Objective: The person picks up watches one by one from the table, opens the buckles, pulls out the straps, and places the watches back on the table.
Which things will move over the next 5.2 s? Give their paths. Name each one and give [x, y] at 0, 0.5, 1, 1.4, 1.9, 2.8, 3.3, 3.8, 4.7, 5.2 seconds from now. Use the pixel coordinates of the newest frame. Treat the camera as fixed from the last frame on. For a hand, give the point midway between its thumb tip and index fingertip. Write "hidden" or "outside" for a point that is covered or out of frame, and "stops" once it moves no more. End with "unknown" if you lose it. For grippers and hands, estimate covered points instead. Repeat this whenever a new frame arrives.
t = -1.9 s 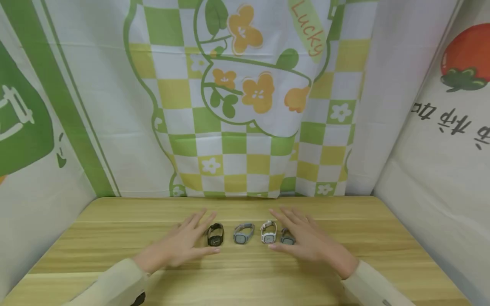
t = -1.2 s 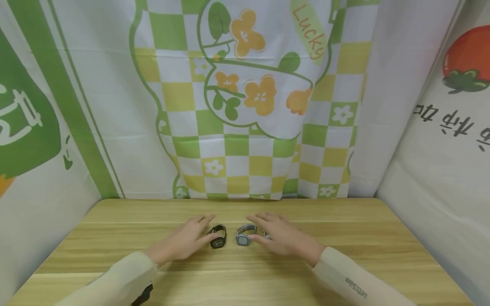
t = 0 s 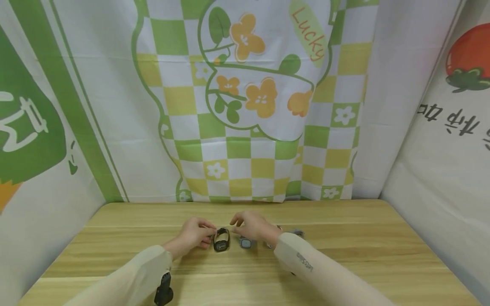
left hand: [211, 229] [212, 230] [212, 231] [212, 231] [212, 230] [212, 226] [212, 226] [213, 223] [216, 223] [218, 223]

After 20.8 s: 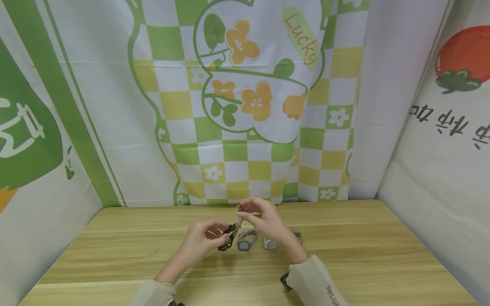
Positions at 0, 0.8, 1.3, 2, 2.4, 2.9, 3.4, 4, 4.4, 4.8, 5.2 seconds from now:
left hand: [223, 230] [225, 229] [227, 229] [229, 228] [228, 229] [228, 225] [230, 226] stops

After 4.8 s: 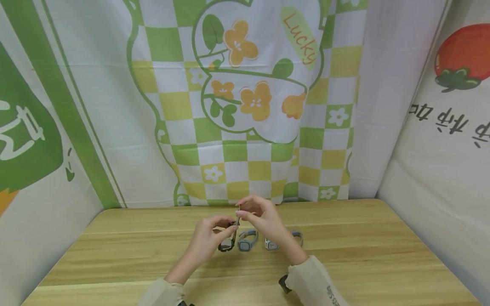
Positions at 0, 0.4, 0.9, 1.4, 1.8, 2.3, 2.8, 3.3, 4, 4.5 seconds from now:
black wristwatch: [230, 236] [229, 237] [229, 231] [228, 227] [229, 226] [230, 225] stops
left hand: [231, 223] [232, 224] [226, 218] [223, 215] [222, 214] stops
right hand: [231, 207] [230, 207] [231, 208] [229, 216] [229, 218] [228, 220] [229, 219] stops

